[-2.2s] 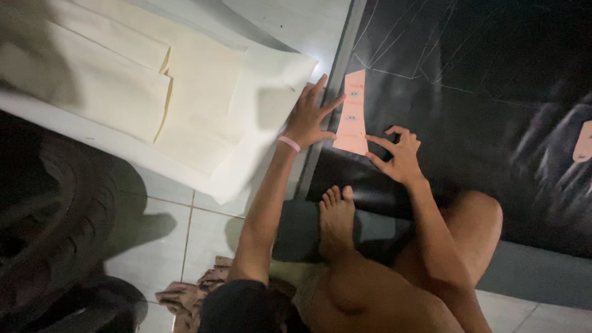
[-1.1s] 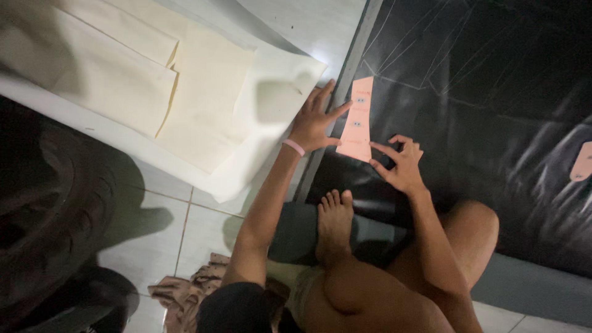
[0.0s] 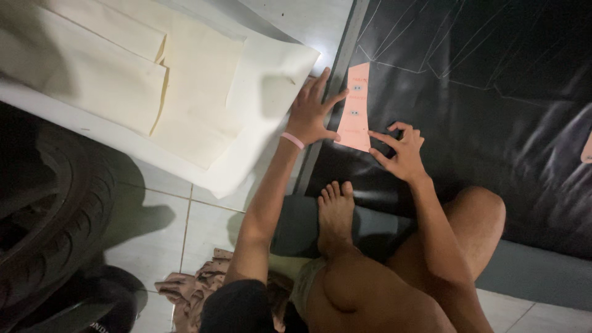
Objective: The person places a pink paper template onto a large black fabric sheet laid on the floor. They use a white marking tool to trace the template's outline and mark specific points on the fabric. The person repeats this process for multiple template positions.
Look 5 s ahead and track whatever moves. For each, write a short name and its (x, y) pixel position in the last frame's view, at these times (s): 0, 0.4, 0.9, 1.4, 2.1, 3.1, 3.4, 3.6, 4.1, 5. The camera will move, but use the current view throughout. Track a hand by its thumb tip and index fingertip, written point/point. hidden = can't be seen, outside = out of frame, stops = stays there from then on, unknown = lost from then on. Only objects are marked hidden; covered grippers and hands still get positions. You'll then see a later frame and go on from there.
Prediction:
pink tapered paper template: (355, 108) (357, 104) (360, 104) (355, 104) (358, 108) (356, 108) (357, 108) (357, 108) (358, 108) (393, 113)
thin marking pen: hidden hidden hidden hidden hidden (367, 115) (363, 115) (373, 103) (365, 90) hidden
left hand: (336, 144)/(348, 93) (343, 134)/(362, 105) (355, 139)/(362, 118) (341, 133)/(362, 106) (351, 114)/(358, 109) (341, 133)/(357, 91) (342, 131)/(356, 93) (345, 121)/(355, 102) (352, 119)/(364, 111) (376, 129)/(366, 100)
right hand: (370, 153)/(371, 134) (410, 101)/(404, 94) (349, 140)/(341, 139) (366, 66)/(358, 59) (385, 142)/(374, 129) (382, 121)/(375, 119) (377, 119)/(370, 117) (383, 107)/(377, 106) (375, 92)/(369, 90) (397, 153)/(413, 123)

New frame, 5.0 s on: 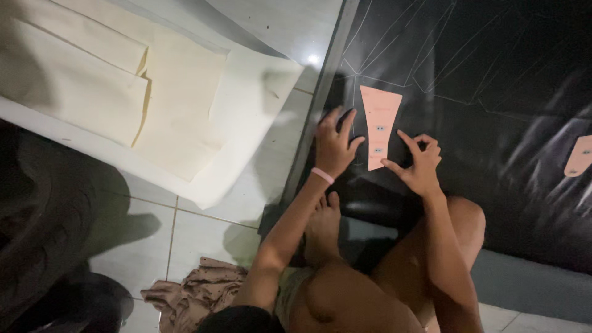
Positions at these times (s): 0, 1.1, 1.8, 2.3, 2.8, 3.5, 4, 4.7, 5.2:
thin marking pen: hidden hidden hidden hidden hidden (396, 87) (387, 150) (387, 153) (386, 144)
left hand: (363, 141)/(352, 112) (364, 156)/(362, 114) (364, 160)/(361, 116) (371, 155)/(382, 139) (368, 152)/(381, 137) (377, 135)/(380, 118) (367, 147)/(379, 121) (366, 156)/(379, 115) (366, 158)/(376, 107)
right hand: (383, 165)/(399, 135) (376, 159)/(389, 132) (376, 159)/(388, 132) (396, 145)/(392, 134) (378, 150)/(365, 136) (409, 95)/(402, 87) (398, 167)/(389, 155) (402, 164)/(396, 156) (398, 150)/(391, 145)

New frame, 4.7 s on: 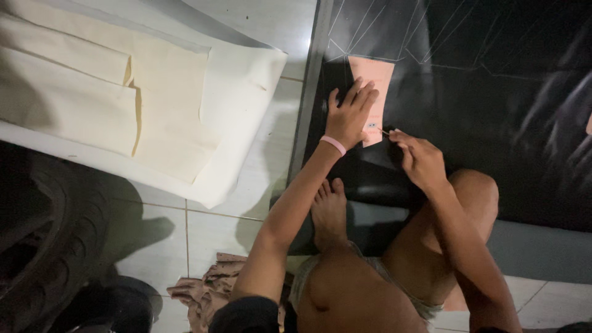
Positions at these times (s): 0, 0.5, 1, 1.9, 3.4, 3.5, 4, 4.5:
pink tapered paper template: (371, 99) (373, 97) (372, 99) (409, 117) (400, 110) stops
thin marking pen: (387, 133) (385, 124) (382, 102) hidden hidden hidden hidden hidden
left hand: (367, 138)/(376, 94) (367, 139)/(372, 85) (365, 139)/(371, 87) (392, 130)/(386, 105) (375, 120)/(391, 98) (374, 120)/(391, 98) (380, 143)/(391, 99) (397, 132)/(410, 108)
right hand: (404, 142)/(397, 135) (398, 128)/(390, 124) (395, 107)/(387, 103) (479, 189)/(492, 174) (405, 150)/(415, 121) (405, 150)/(415, 121) (404, 151)/(414, 122) (449, 113)/(455, 100)

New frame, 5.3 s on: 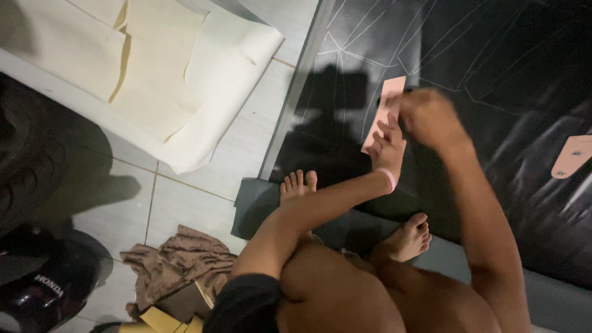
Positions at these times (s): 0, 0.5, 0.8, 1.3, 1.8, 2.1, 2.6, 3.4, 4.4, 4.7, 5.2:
pink tapered paper template: (387, 117) (386, 120) (387, 120) (386, 120) (384, 119) (385, 119) (386, 119) (425, 126) (418, 120) stops
thin marking pen: hidden (413, 76) (413, 85) (405, 110) (398, 132) (395, 127) (400, 102) hidden hidden hidden hidden
left hand: (367, 141)/(378, 128) (389, 134)/(392, 121) (379, 130)/(386, 126) (374, 131)/(386, 127) (365, 144)/(385, 108) (365, 144)/(385, 109) (372, 133)/(383, 123) (416, 141)/(404, 104) (403, 157)/(408, 109) (405, 155)/(406, 119) (416, 163)/(425, 149)
right hand: (397, 114)/(388, 107) (427, 80)/(421, 76) (425, 103)/(418, 90) (387, 177)/(379, 169) (409, 142)/(404, 137) (408, 133)/(401, 130) (415, 106)/(408, 104) (418, 164)/(439, 142) (405, 160)/(427, 136) (410, 159)/(431, 136) (414, 167)/(407, 160)

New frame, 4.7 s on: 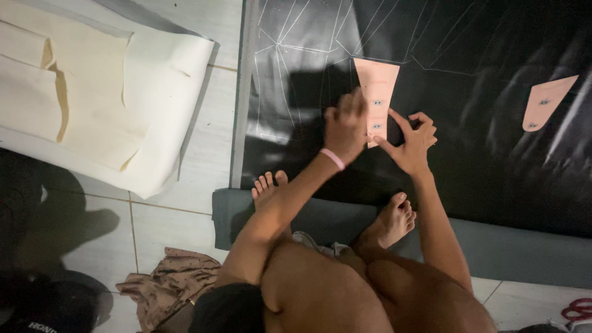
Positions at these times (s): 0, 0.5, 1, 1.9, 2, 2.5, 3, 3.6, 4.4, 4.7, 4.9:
pink tapered paper template: (377, 99) (381, 99) (374, 96) (375, 102) (375, 101) (374, 101) (374, 101) (373, 100) (379, 108) (409, 125) (404, 120)
thin marking pen: hidden hidden hidden (392, 146) (388, 149) (389, 128) (390, 129) (390, 106) hidden hidden hidden
left hand: (372, 137)/(364, 101) (386, 142)/(392, 127) (381, 124)/(380, 112) (368, 134)/(377, 108) (370, 134)/(378, 107) (367, 137)/(378, 95) (368, 141)/(374, 91) (368, 140)/(370, 88) (389, 93)/(377, 99) (361, 131)/(365, 104) (307, 141)/(323, 117)
right hand: (378, 140)/(394, 113) (380, 148)/(371, 142) (374, 72)/(366, 62) (401, 155)/(395, 147) (400, 160)/(393, 153) (402, 135)/(394, 131) (401, 132)/(392, 129) (403, 113)/(396, 106) (459, 158)/(461, 154) (409, 158)/(426, 135) (409, 155)/(420, 132)

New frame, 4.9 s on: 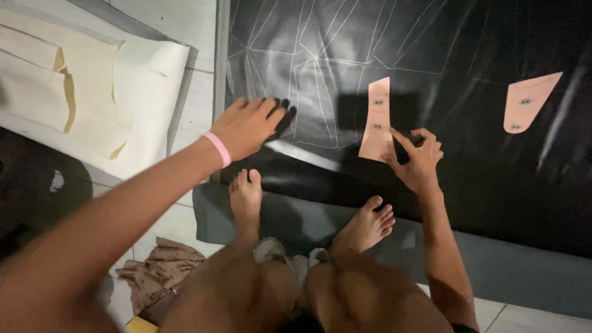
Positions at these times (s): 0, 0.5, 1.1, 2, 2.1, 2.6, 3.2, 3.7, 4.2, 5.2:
thin marking pen: hidden hidden hidden hidden hidden hidden (390, 71) (401, 157) (396, 159) (389, 98)
left hand: (267, 135)/(281, 112) (356, 149)/(360, 106) (359, 150)/(365, 109) (361, 140)/(379, 123) (363, 142)/(371, 127) (377, 139)/(386, 121) (377, 140)/(392, 129) (366, 137)/(383, 134) (358, 147)/(375, 102) (358, 146)/(367, 109)
right hand: (384, 156)/(393, 132) (383, 152)/(391, 130) (385, 151)/(393, 129) (379, 145)/(360, 143) (380, 149)/(364, 145) (389, 81)/(378, 73) (410, 77)/(400, 74) (415, 175)/(404, 158) (409, 165)/(402, 158) (406, 104)/(397, 104)

